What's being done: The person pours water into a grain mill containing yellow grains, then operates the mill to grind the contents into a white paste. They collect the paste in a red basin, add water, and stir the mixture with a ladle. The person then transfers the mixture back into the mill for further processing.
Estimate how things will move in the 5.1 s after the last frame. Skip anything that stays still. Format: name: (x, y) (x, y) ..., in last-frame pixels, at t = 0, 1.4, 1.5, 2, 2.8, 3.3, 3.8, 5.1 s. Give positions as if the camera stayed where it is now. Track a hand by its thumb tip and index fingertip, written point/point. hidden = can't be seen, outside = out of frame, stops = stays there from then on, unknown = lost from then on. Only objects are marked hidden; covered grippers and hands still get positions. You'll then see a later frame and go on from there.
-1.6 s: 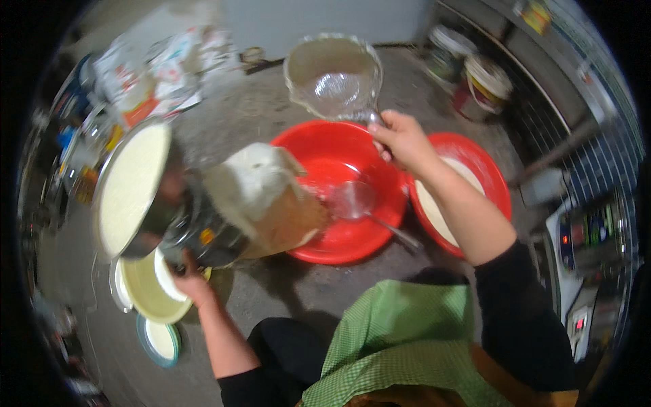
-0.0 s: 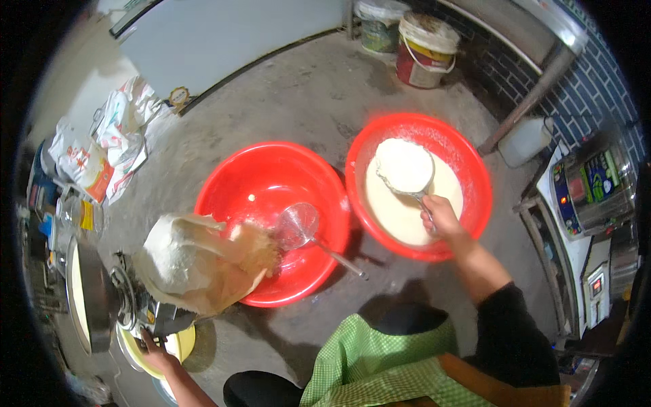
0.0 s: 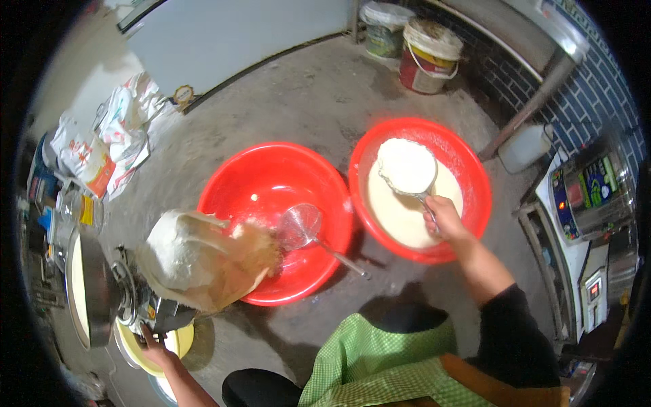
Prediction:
translucent plastic scoop with handle: (408, 168) (60, 257) (57, 265) (169, 140) (431, 214) (385, 189) (402, 177) (55, 255)
left hand: (140, 326)/(138, 324) (157, 312)/(140, 321) (156, 313)/(140, 320) (151, 319)/(142, 319) (136, 330)/(132, 331) (135, 330)/(133, 328) (144, 327)/(139, 325) (155, 314)/(138, 324)
right hand: (428, 196)/(425, 209) (73, 240)/(71, 229) (73, 245)/(69, 237) (230, 183)/(239, 189) (440, 233)/(443, 235) (399, 213)/(399, 220) (423, 204)/(424, 214) (69, 251)/(75, 247)

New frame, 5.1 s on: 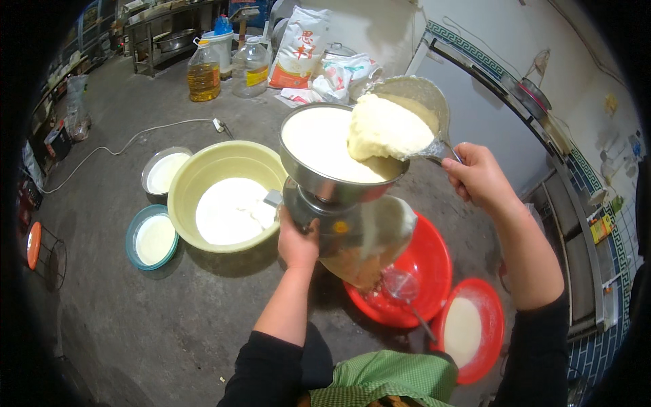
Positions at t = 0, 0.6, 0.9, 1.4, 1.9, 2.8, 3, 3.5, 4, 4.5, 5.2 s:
translucent plastic scoop with handle: (402, 119) (398, 108) (398, 109) (389, 105) (383, 80) (477, 307) (471, 346) (474, 344) (455, 310) (471, 314) (476, 192)
left hand: (314, 221)/(283, 202) (314, 222)/(283, 204) (313, 222)/(285, 203) (313, 222)/(284, 202) (314, 222)/(284, 205) (278, 210)/(261, 198) (268, 202)/(255, 196) (247, 193)/(240, 186) (255, 194)/(242, 187) (261, 203)/(250, 193) (308, 219)/(283, 203)
right hand: (444, 160)/(453, 171) (441, 157)/(451, 160) (439, 158)/(449, 160) (438, 156)/(449, 151) (440, 150)/(449, 150) (464, 328)/(463, 331) (453, 356)/(453, 355) (461, 348)/(459, 350) (449, 327)/(444, 331) (467, 337)/(461, 341) (497, 241)/(496, 248)

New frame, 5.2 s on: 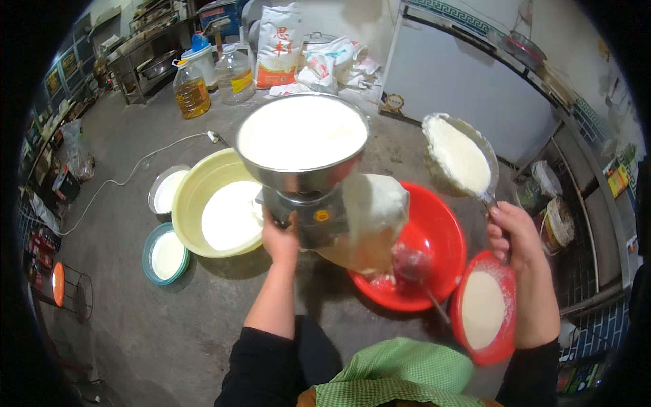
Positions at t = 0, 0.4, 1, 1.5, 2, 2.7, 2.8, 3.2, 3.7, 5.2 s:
translucent plastic scoop with handle: (460, 156) (388, 94) (354, 83) (354, 86) (368, 87) (360, 83) (359, 82) (355, 86) (348, 90) (340, 84)
right hand: (494, 209)/(493, 218) (447, 137)/(457, 150) (407, 123)/(421, 134) (405, 121)/(418, 131) (415, 124)/(426, 134) (411, 120)/(424, 132) (410, 120)/(423, 132) (406, 125)/(418, 135) (403, 130)/(416, 137) (397, 129)/(405, 124)

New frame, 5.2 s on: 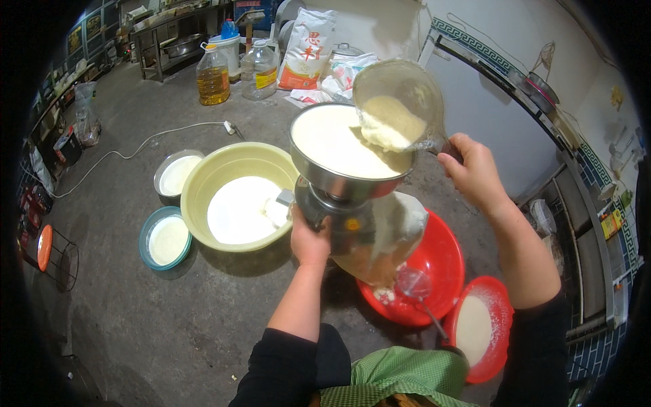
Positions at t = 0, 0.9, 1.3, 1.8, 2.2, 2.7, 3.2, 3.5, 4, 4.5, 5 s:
translucent plastic scoop with handle: (399, 105) (474, 142) (511, 275) (479, 335) (483, 327) (497, 313) (507, 312) (518, 324) (545, 318) (582, 312) (599, 255)
left hand: (327, 220)/(297, 202) (323, 218)/(296, 202) (308, 212)/(292, 200) (290, 204)/(279, 196) (290, 204)/(276, 196) (287, 203)/(276, 197) (283, 205)/(270, 198) (296, 213)/(284, 199) (297, 344)/(274, 327) outside/(200, 405) (552, 371)/(542, 359)
right hand: (442, 156)/(448, 152) (485, 194)/(484, 202) (497, 309)/(495, 309) (464, 357)/(464, 357) (466, 343)/(464, 346) (474, 328)/(472, 332) (481, 322)/(480, 325) (489, 339)/(489, 342) (522, 341)/(519, 346) (564, 338)/(562, 344) (593, 285)/(582, 281)

